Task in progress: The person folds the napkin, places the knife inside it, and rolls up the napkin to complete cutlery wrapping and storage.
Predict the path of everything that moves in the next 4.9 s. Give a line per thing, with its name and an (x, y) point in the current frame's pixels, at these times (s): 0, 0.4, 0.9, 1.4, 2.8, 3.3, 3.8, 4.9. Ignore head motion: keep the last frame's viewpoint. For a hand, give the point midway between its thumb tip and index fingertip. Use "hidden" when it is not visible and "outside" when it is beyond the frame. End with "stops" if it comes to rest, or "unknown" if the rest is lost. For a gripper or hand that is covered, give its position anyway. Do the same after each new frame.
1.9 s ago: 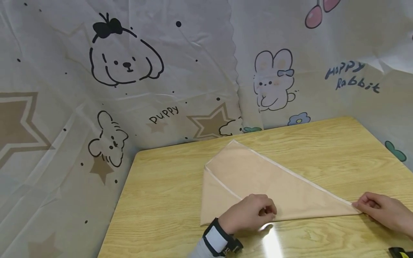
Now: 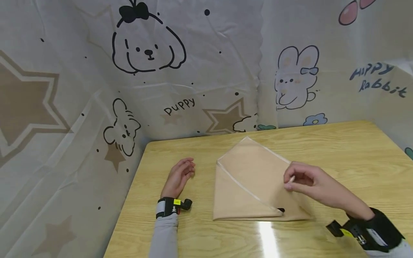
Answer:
peach cloth napkin with white trim: (256, 183) (249, 179) (249, 180) (249, 179) (249, 177) (249, 175) (250, 174) (250, 172)
left hand: (187, 159) (187, 160) (187, 159) (202, 167) (225, 205) (226, 196) (225, 196) (237, 196)
right hand: (279, 182) (234, 192) (209, 211) (231, 209) (265, 203) (263, 193) (258, 207) (260, 197)

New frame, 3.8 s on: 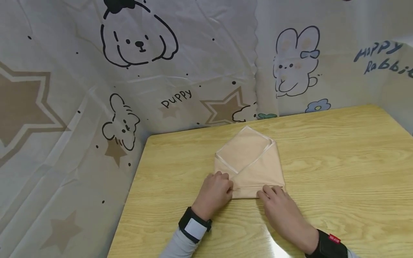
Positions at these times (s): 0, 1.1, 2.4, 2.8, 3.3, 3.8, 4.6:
left hand: (224, 188) (236, 188) (233, 187) (234, 186) (231, 184) (231, 186) (233, 178)
right hand: (257, 198) (258, 188) (258, 183) (258, 183) (259, 184) (260, 183) (259, 179)

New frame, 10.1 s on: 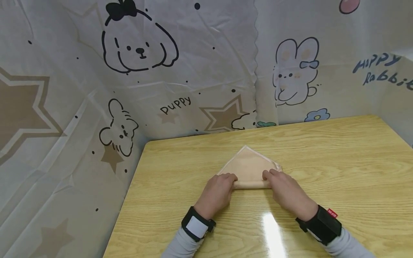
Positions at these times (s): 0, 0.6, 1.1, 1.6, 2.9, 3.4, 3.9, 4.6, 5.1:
peach cloth napkin with white trim: (248, 171) (248, 173) (249, 173) (249, 176) (249, 178) (249, 179) (250, 181) (249, 182) (249, 184)

